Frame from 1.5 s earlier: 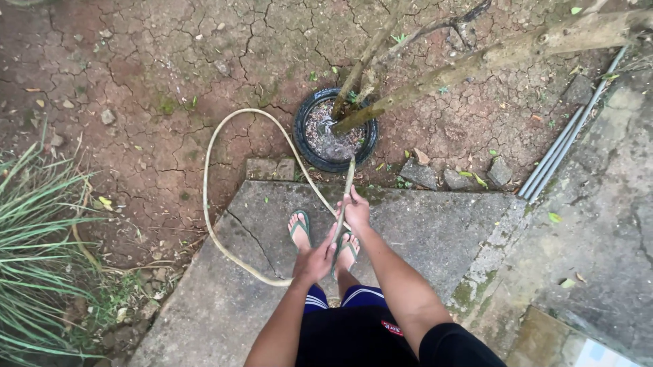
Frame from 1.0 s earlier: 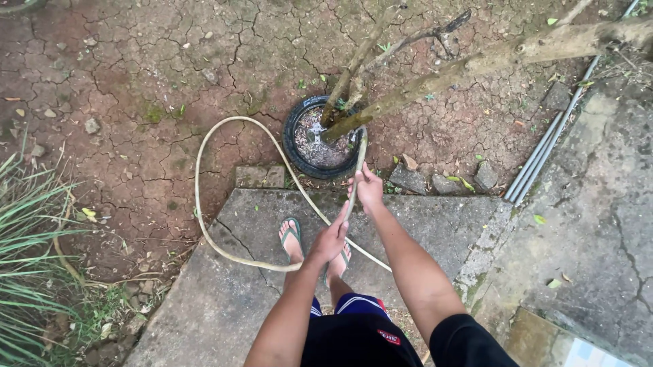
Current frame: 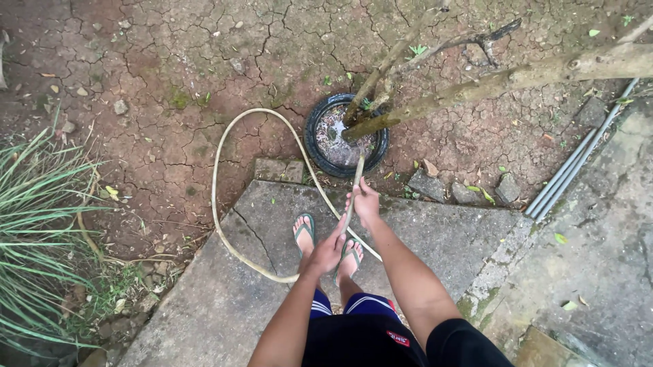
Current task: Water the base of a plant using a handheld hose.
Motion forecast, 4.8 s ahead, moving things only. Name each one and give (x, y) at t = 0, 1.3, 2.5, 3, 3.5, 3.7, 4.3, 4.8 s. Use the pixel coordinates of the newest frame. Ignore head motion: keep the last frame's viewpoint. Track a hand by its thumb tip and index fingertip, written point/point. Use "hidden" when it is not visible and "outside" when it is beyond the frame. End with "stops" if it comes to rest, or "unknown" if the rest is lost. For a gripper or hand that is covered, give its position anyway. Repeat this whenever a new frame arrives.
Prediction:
beige garden hose: (350, 209) (338, 193) (336, 171) (343, 165) (351, 159) (351, 157) (340, 156) (345, 170)
left hand: (344, 236)/(344, 214) (335, 222)/(331, 201) (330, 198)/(329, 176) (335, 190)/(335, 168) (341, 183)/(342, 163) (342, 181)/(344, 161) (332, 181)/(333, 160) (336, 196)/(338, 174)
right hand: (354, 186)/(359, 174) (338, 172)/(343, 160) (339, 151)/(346, 141) (349, 143)/(354, 131) (358, 135)/(364, 123) (359, 134)/(365, 121) (346, 133)/(351, 122) (349, 149)/(356, 136)

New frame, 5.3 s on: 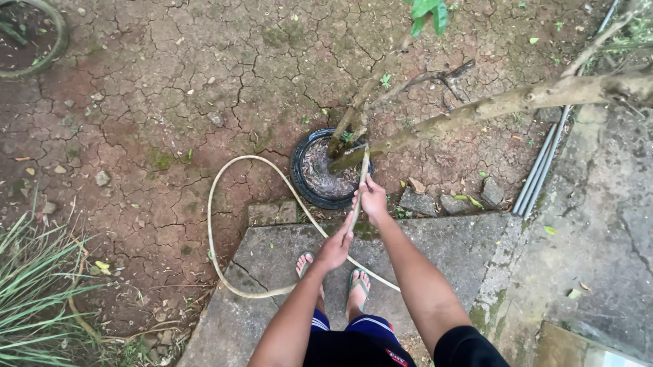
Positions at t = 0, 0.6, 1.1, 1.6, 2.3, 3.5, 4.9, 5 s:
beige garden hose: (358, 205) (379, 215) (386, 217) (363, 244) (349, 251) (347, 254) (344, 230) (343, 227)
left hand: (352, 234)/(351, 212) (378, 246)/(376, 224) (389, 251)/(383, 227) (368, 275)/(361, 253) (348, 282)/(345, 260) (342, 287)/(341, 263) (342, 259)/(339, 236) (342, 258)/(339, 235)
right hand: (360, 184)/(365, 171) (379, 193)/(382, 180) (381, 194)/(382, 180) (359, 220)/(358, 206) (349, 226)/(351, 212) (347, 231)/(349, 217) (343, 204)/(348, 189) (343, 202)/(347, 187)

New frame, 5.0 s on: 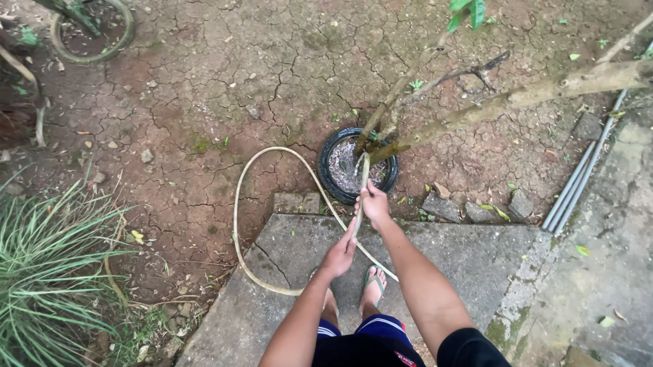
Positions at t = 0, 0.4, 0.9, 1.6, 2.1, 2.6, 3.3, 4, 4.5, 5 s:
beige garden hose: (360, 212) (363, 210) (352, 207) (349, 212) (349, 199) (357, 191) (362, 176) (371, 175) (378, 176) (381, 174)
left hand: (356, 240)/(355, 217) (358, 238)/(357, 215) (347, 235)/(345, 212) (343, 238)/(342, 215) (344, 226)/(343, 203) (351, 220)/(350, 199) (359, 197)/(357, 175) (364, 198)/(363, 177) (372, 197)/(371, 176) (374, 195)/(373, 174)
right hand: (362, 189)/(367, 176) (366, 188)/(371, 174) (355, 184)/(361, 171) (352, 187)/(358, 174) (351, 175)/(357, 162) (360, 170)/(363, 159) (364, 148)/(368, 137) (373, 153)/(378, 142) (383, 152)/(388, 142) (385, 150)/(390, 139)

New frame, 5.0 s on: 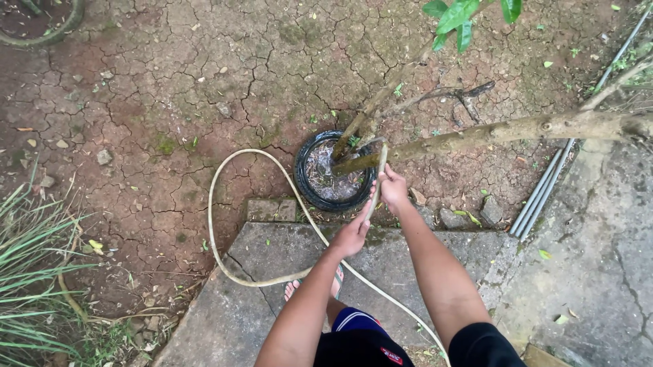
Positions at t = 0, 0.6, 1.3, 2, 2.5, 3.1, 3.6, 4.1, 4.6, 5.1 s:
beige garden hose: (375, 199) (365, 221) (337, 264) (341, 276) (346, 267) (332, 257) (335, 253) (326, 253) (329, 258) (322, 256)
left hand: (370, 223)/(370, 201) (361, 248)/(361, 226) (332, 294)/(332, 270) (332, 304)/(335, 281) (341, 294)/(342, 270) (329, 287)/(327, 264) (332, 286)/(331, 261) (323, 285)/(321, 261) (324, 290)/(323, 266) (319, 289)/(317, 266)
right hand: (379, 173)/(385, 161) (367, 196)/(372, 185) (340, 237)/(342, 224) (348, 247)/(350, 235) (352, 237)/(355, 223) (334, 228)/(336, 213) (338, 227)/(342, 211) (327, 224)/(330, 209) (330, 231)/(334, 216) (323, 229)/(328, 213)

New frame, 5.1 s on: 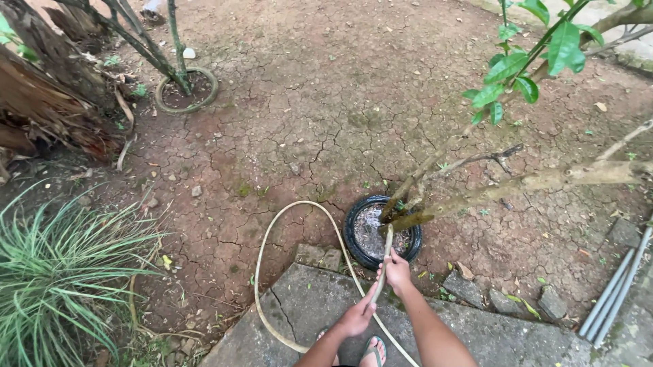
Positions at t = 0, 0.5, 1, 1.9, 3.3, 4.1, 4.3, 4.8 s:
beige garden hose: (382, 279) (396, 289) (390, 297) (387, 288) (388, 284) (388, 276) (389, 270) (388, 257)
left hand: (377, 305)/(377, 281) (387, 313)/(390, 289) (384, 320)/(386, 297) (381, 313)/(383, 289) (381, 312)/(383, 288) (383, 301)/(384, 278) (384, 296)/(384, 273) (383, 282)/(383, 259)
right hand: (385, 256)/(390, 245) (400, 264)/(406, 253) (394, 272)/(399, 262) (390, 265)/(394, 255) (391, 263)/(394, 253) (392, 254)/(396, 243) (392, 249)/(396, 238) (391, 234)/(395, 224)

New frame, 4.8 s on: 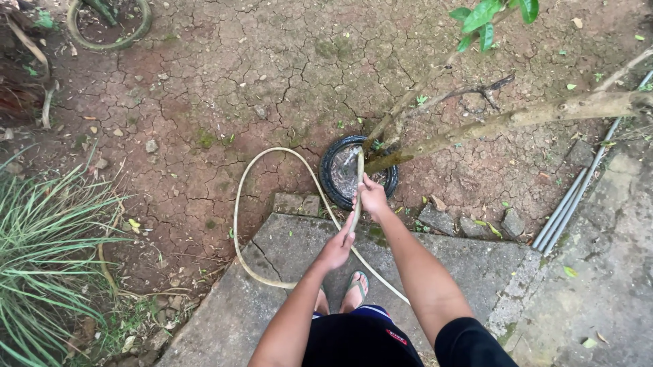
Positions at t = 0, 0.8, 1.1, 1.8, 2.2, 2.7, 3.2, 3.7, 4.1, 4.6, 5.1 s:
beige garden hose: (358, 207) (357, 235) (369, 239) (357, 225) (362, 227) (357, 236) (369, 242) (376, 242) (361, 234) (383, 199) (387, 186)
left hand: (354, 235)/(353, 212) (352, 262)/(352, 240) (362, 269)/(364, 246) (353, 253)/(352, 231) (358, 254)/(357, 232) (353, 264)/(353, 242) (362, 268)/(365, 247) (369, 269)/(372, 246) (356, 262)/(357, 239) (378, 225)/(377, 203) (382, 211)/(381, 188)
right hand: (359, 183)/(362, 171) (358, 212)/(361, 201) (372, 219)/(376, 209) (358, 203)/(359, 191) (364, 203)/(367, 191) (358, 212)/(359, 203) (372, 220)/(375, 209) (380, 219)/(385, 209) (361, 210)/(363, 199) (384, 173)/(385, 161) (389, 160)/(393, 148)

